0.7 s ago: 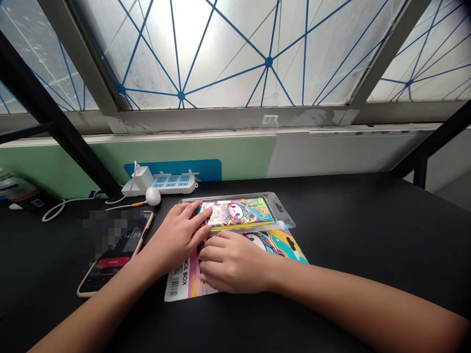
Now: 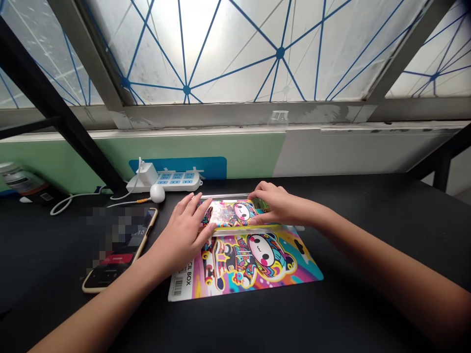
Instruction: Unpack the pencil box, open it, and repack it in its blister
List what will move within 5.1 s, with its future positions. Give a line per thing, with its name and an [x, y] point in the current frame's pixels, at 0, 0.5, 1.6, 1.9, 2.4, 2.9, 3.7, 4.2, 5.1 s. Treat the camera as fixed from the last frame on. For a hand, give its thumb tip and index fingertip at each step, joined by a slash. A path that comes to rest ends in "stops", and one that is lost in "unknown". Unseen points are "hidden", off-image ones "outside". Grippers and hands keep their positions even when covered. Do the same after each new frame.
colorful cartoon pencil box: [235, 214] [230, 214] [246, 264] [241, 265] [250, 285] [258, 289] [251, 281] [252, 291] [247, 282]
left hand: [213, 222]/[211, 201] [205, 217]/[205, 194] [198, 288]/[192, 247] [197, 289]/[187, 243] [197, 300]/[179, 244] [199, 306]/[192, 249] [198, 300]/[197, 260] [201, 297]/[204, 273] [202, 304]/[187, 247]
right hand: [249, 222]/[249, 204] [254, 219]/[253, 207] [302, 281]/[294, 246] [303, 278]/[292, 250] [317, 261]/[307, 260] [307, 240]/[304, 223] [312, 318]/[308, 280] [313, 269]/[301, 251] [244, 260]/[244, 256]

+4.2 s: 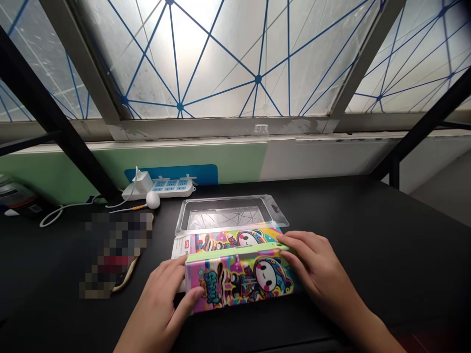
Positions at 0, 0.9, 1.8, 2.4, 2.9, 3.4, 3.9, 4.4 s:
colorful cartoon pencil box: [241, 277] [236, 272] [233, 271] [238, 267] [237, 267] [237, 221] [227, 206] [229, 211]
left hand: [196, 286]/[199, 268] [198, 295]/[184, 244] [187, 280]/[185, 247] [176, 277]/[180, 248] [176, 295]/[172, 243] [205, 240]/[186, 196] [198, 217]/[192, 201] [213, 233]/[215, 210]
right hand: [288, 254]/[279, 241] [234, 253]/[234, 250] [296, 337]/[279, 279] [297, 273]/[283, 239] [293, 270]/[283, 242] [289, 238]/[282, 214] [262, 215]/[256, 201] [250, 282]/[230, 258]

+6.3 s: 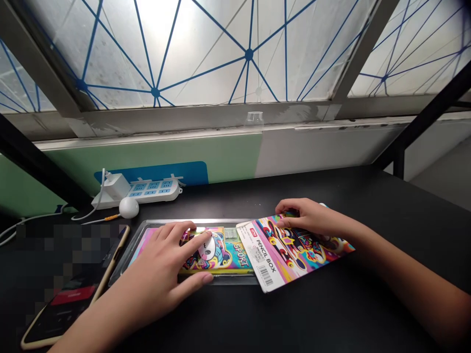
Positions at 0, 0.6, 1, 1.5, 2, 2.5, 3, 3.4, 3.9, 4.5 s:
colorful cartoon pencil box: [199, 251] [198, 250] [199, 250] [202, 267] [237, 256] hidden hidden hidden [220, 231] [230, 248]
clear plastic blister tray: [195, 253] [201, 254] [203, 255] [204, 270] [233, 267] hidden hidden hidden [225, 225] [235, 249]
printed cardboard backing card: [296, 247] [310, 237] [314, 235] [279, 259] [306, 246] [241, 252] [244, 251] [243, 255] [222, 245] [232, 264]
left hand: [205, 270]/[213, 234] [201, 271]/[211, 233] [199, 272]/[210, 233] [219, 286]/[225, 243] [180, 232]/[190, 213] [154, 230]/[178, 208] [182, 232]/[173, 211] [180, 227]/[171, 212] [155, 220]/[173, 224] [206, 264]/[206, 230]
right hand: [275, 223]/[279, 220] [288, 215]/[295, 214] [291, 211]/[298, 210] [259, 227]/[262, 229] [283, 220]/[279, 212] [212, 232]/[213, 218] [255, 221]/[253, 217] [253, 226]/[256, 222] [265, 230]/[273, 229] [253, 270]/[259, 262]

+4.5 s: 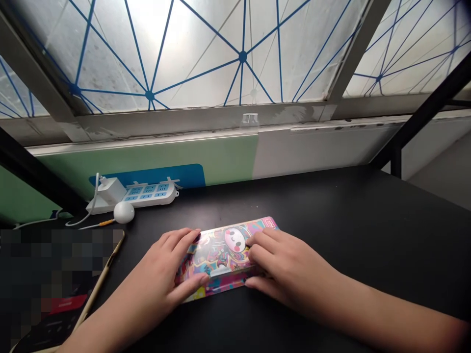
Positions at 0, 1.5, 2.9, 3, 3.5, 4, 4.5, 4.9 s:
colorful cartoon pencil box: [224, 253] hidden [216, 245] [213, 243] [197, 234] [196, 227] [206, 223] [210, 222]
clear plastic blister tray: [226, 256] hidden [219, 247] [216, 245] [202, 237] [200, 229] [210, 224] [213, 224]
printed cardboard backing card: [227, 270] [228, 242] [287, 233] [293, 233] [298, 223] [302, 250] [222, 276] [223, 275]
left hand: [201, 269]/[201, 234] [198, 271]/[202, 249] [206, 278]/[201, 230] unknown
right hand: [248, 276]/[254, 267] [251, 261]/[237, 238] [272, 254]/[260, 239] [263, 264]/[248, 232] [269, 236]/[241, 222] [286, 266]/[236, 250] outside/[166, 290] [181, 329]/[176, 307]

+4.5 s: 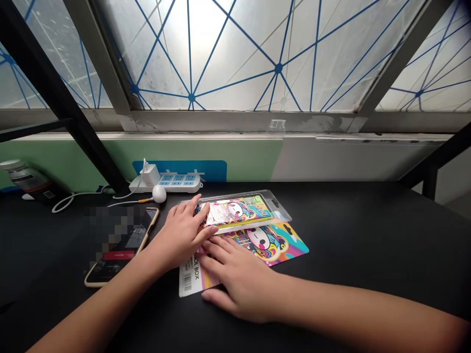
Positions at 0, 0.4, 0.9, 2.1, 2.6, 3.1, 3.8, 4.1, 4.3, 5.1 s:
colorful cartoon pencil box: [230, 212] [233, 212] [231, 213] [230, 213] [236, 226] [244, 271] [257, 274] [253, 270] stops
printed cardboard backing card: [243, 257] [244, 254] [238, 237] stops
left hand: [213, 225]/[209, 207] [214, 227]/[213, 207] [216, 226]/[214, 208] [206, 222]/[204, 190] [202, 227]/[212, 215] [199, 305]/[203, 255] [194, 303]/[191, 235] [200, 295]/[200, 250] [199, 288]/[197, 248] [193, 276]/[198, 240]
right hand: [203, 302]/[197, 259] [212, 286]/[206, 272] [249, 205]/[250, 203] [253, 222]/[255, 200] [282, 231]/[267, 214] [285, 279]/[270, 259] [307, 236]/[296, 239] [332, 281]/[293, 244] [299, 285]/[284, 246] [284, 240]/[282, 236]

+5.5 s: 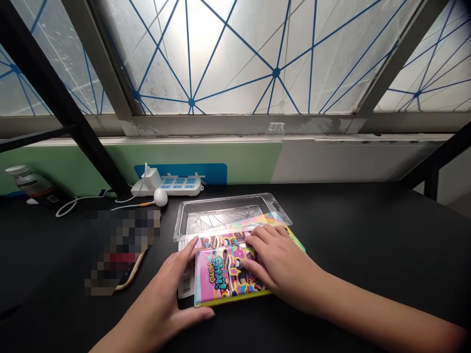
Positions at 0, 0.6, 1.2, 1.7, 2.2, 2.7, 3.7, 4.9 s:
colorful cartoon pencil box: [249, 271] [250, 269] [248, 270] [249, 270] [251, 267] [251, 265] [232, 211] [223, 209]
printed cardboard backing card: [237, 241] [237, 241] [237, 241] [237, 241] [237, 241] [237, 241] [237, 241] [247, 253]
left hand: [202, 301]/[198, 241] [203, 297]/[200, 241] [192, 286]/[205, 248] [202, 295]/[205, 244] [178, 281]/[195, 242] [199, 294]/[195, 239] [204, 227]/[199, 202] [215, 231]/[213, 212]
right hand: [244, 258]/[247, 247] [241, 253]/[247, 245] [254, 272]/[257, 260] [331, 344]/[291, 252] [311, 283]/[294, 237] [305, 280]/[295, 237] [266, 221]/[261, 202] [263, 312]/[240, 260]

